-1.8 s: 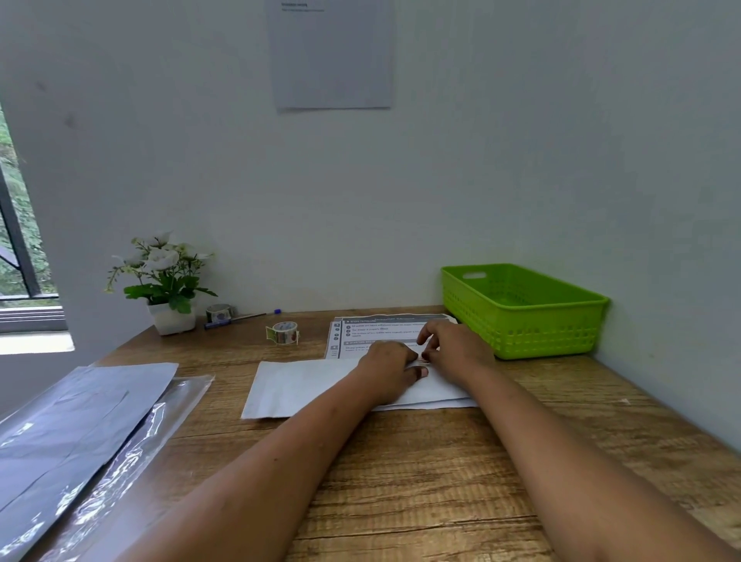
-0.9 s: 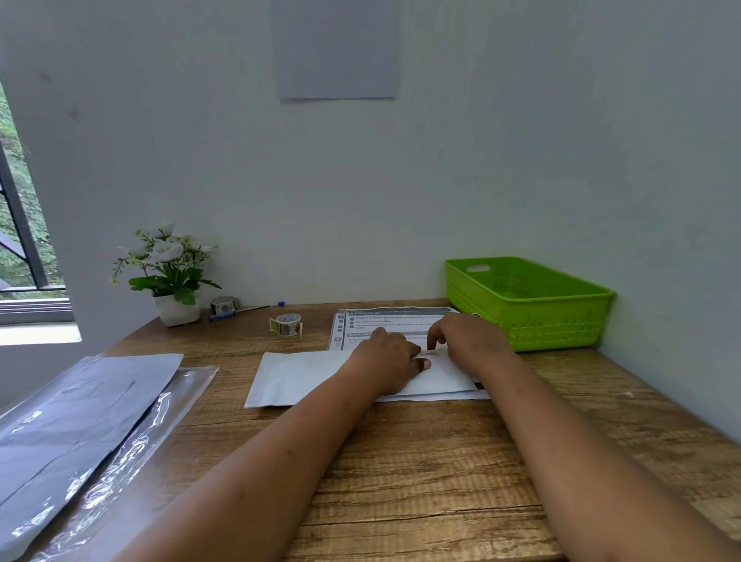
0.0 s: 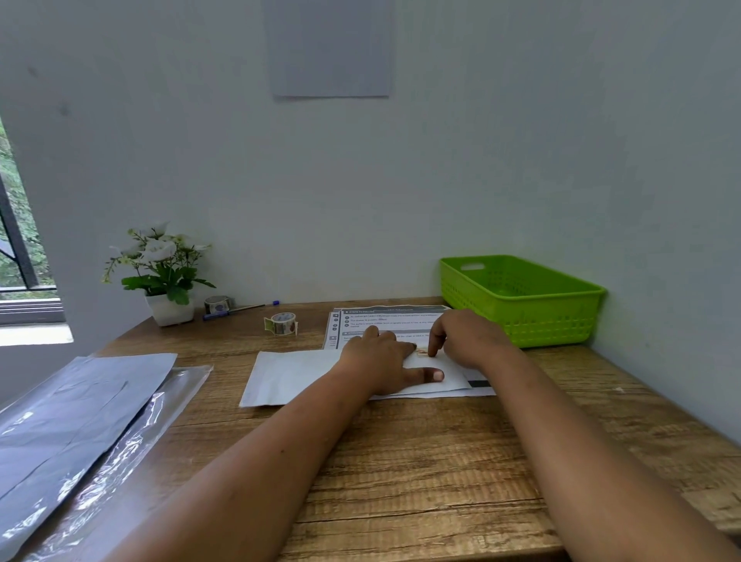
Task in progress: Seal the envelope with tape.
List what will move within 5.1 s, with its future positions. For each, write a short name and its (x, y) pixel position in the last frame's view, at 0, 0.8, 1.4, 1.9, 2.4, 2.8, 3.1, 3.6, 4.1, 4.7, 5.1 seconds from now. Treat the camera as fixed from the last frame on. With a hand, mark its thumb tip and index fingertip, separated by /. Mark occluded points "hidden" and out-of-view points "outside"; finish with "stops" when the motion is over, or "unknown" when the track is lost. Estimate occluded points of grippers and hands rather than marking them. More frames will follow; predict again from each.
white envelope with decorative tape: (345, 373) (343, 374) (344, 373) (342, 374) (343, 375) (343, 375) (343, 375) (342, 374) (361, 370) (351, 350) (383, 256)
left hand: (438, 374)/(412, 344) (432, 377)/(412, 344) (432, 376)/(412, 343) (432, 375)/(412, 342) (432, 376)/(415, 344) (434, 375)/(415, 342) (434, 376)/(413, 343) (431, 375)/(412, 340) (303, 333)/(284, 330) (245, 329)/(252, 313) (307, 304)/(311, 273)
right hand: (453, 340)/(430, 355) (451, 341)/(418, 356) (455, 341)/(426, 357) (455, 339)/(428, 352) (450, 342)/(418, 345) (452, 340)/(414, 344) (451, 333)/(427, 336) (453, 340)/(430, 355) (461, 336)/(448, 334) (444, 332)/(441, 317) (415, 265)/(425, 264)

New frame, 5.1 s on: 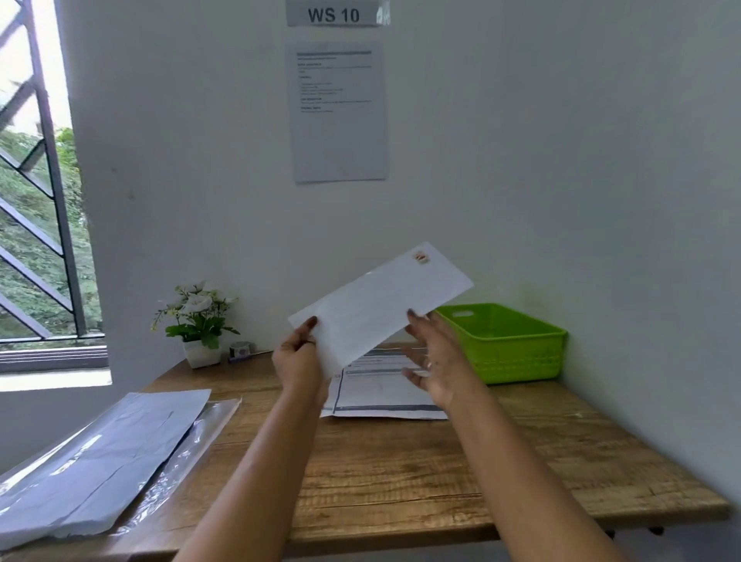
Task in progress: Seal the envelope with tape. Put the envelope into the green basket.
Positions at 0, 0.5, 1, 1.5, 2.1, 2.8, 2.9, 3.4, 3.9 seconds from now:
white envelope with decorative tape: (380, 306) (429, 316) (491, 325) (511, 326) (503, 335) (488, 335) stops
printed paper sheet: (382, 388) (382, 388) (382, 388) (382, 388) (382, 388) (382, 388) (382, 388) (371, 365) (374, 363)
left hand: (320, 345)/(324, 320) (421, 334)/(413, 321) (480, 349)/(492, 343) (496, 330)/(494, 322) (495, 331)/(493, 335) (401, 359)/(395, 346) (375, 369)/(367, 357) (366, 382)/(353, 363) (368, 382)/(354, 363)
right hand: (402, 313)/(412, 312) (434, 314)/(450, 302) (516, 341)/(521, 335) (528, 317)/(529, 322) (520, 329)/(522, 337) (461, 341)/(457, 344) (433, 351)/(428, 352) (391, 373)/(407, 355) (404, 377)/(425, 349)

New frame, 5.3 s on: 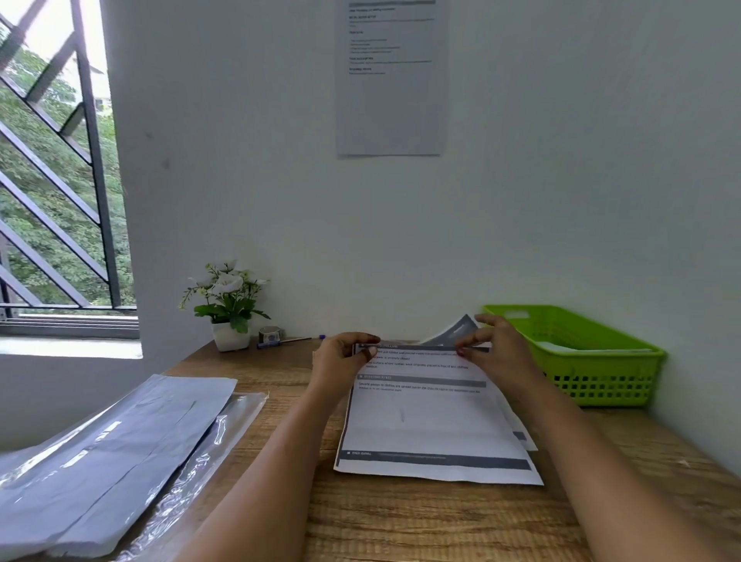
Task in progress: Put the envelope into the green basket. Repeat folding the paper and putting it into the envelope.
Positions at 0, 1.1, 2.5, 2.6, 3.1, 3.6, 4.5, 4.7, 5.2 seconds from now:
printed paper sheet: (431, 409) (427, 381) (422, 354) (416, 353) (420, 359) (407, 351) (420, 350) (417, 350) (430, 346)
left hand: (375, 350)/(379, 340) (362, 353)/(364, 342) (357, 357)/(362, 336) (352, 351)/(360, 339) (364, 356)/(367, 348) (376, 349)/(389, 323) (392, 350)/(400, 354) (377, 343)/(386, 349) (406, 341)/(407, 322)
right hand: (457, 352)/(457, 343) (476, 337)/(479, 325) (475, 358)/(470, 330) (475, 360)/(470, 338) (496, 360)/(472, 349) (423, 342)/(419, 337) (437, 343)/(438, 347) (445, 339)/(450, 344) (449, 341)/(453, 345)

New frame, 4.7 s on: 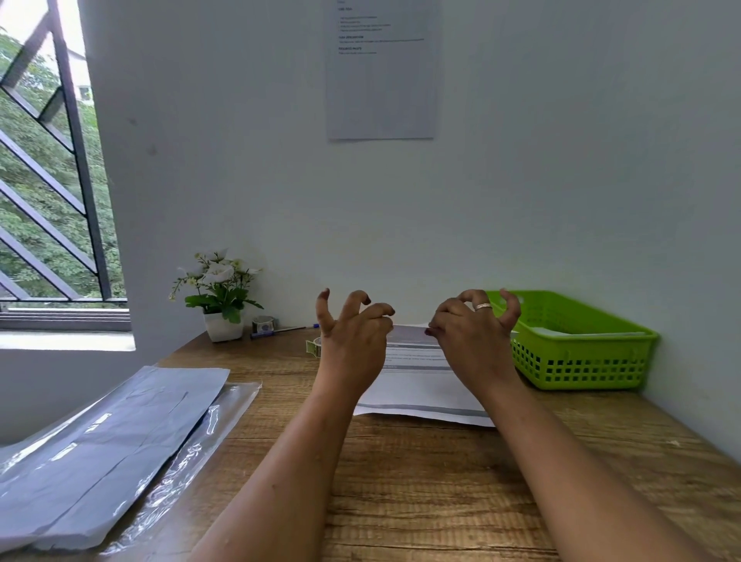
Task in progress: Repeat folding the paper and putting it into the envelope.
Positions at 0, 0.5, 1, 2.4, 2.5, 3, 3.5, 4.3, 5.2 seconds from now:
printed paper sheet: (409, 336) (422, 331) (417, 330) (414, 382) (402, 400) stops
plain white envelope: (113, 443) (113, 443) (113, 443) (113, 443) (113, 443) (134, 436) (136, 432) (366, 349) (386, 357)
left hand: (370, 331)/(379, 336) (399, 328)/(400, 309) (381, 338)/(395, 335) (351, 360)/(374, 359) (338, 361)/(362, 353) (122, 417)/(99, 423) (129, 414)/(103, 419) (324, 359)/(322, 331) (370, 377)/(355, 337)
right hand: (438, 326)/(443, 331) (443, 327)/(447, 332) (431, 323)/(436, 327) (409, 375)/(419, 364) (386, 367)/(393, 354) (183, 428)/(195, 410) (188, 424)/(200, 402) (400, 340)/(402, 314) (417, 380)/(425, 376)

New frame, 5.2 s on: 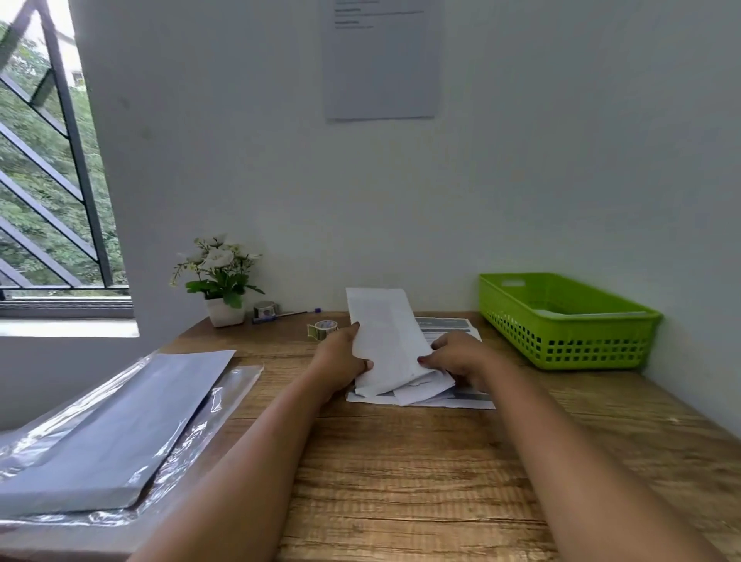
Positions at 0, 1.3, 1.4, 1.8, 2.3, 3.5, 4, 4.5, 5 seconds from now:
printed paper sheet: (424, 387) (424, 387) (424, 387) (424, 387) (424, 387) (404, 386) (424, 361) (423, 364) (456, 338)
plain white envelope: (387, 340) (366, 285) (351, 303) (377, 325) (378, 331) (372, 340) (371, 326) (368, 335) (366, 337)
left hand: (371, 359)/(355, 320) (377, 298)/(396, 303) (356, 294)/(368, 302) (360, 337)/(354, 316) (366, 323)/(364, 316) (371, 369)/(373, 344) (348, 336)/(355, 325) (344, 342)/(352, 326) (339, 348)/(347, 332)
right hand: (418, 361)/(426, 358) (422, 303)/(411, 286) (418, 320)/(400, 309) (411, 338)/(400, 334) (407, 336)/(368, 315) (396, 382)/(426, 348) (452, 333)/(453, 335) (408, 386)/(447, 355) (460, 324)/(461, 322)

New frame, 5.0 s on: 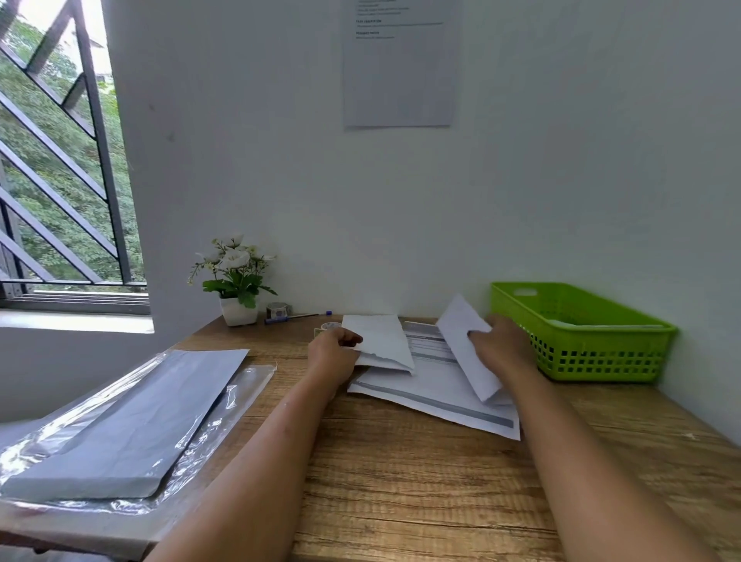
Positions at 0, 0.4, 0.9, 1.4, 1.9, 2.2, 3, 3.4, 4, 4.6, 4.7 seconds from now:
printed paper sheet: (470, 345) (418, 346) (413, 360) (470, 341) (467, 361) (474, 362) (431, 362) (415, 353) (408, 348) (399, 370) (396, 370)
plain white envelope: (377, 341) (376, 345) (370, 333) (392, 338) (387, 332) (387, 331) (383, 332) (381, 329) (381, 330) (392, 339) (390, 338)
left hand: (351, 351)/(358, 336) (371, 359)/(373, 330) (384, 355)/(377, 318) (381, 348)/(379, 337) (372, 356)/(389, 340) (388, 363)/(396, 338) (401, 364)/(403, 344) (391, 361)/(392, 337) (395, 353)/(397, 336) (382, 366)/(389, 343) (379, 370)/(388, 347)
right hand: (472, 331)/(473, 329) (429, 342)/(429, 340) (409, 362)/(419, 325) (456, 336)/(434, 333) (469, 368)/(434, 361) (477, 373)/(441, 365) (427, 349)/(446, 356) (433, 354)/(423, 345) (418, 346)/(432, 339) (410, 365)/(415, 355) (407, 364)/(410, 350)

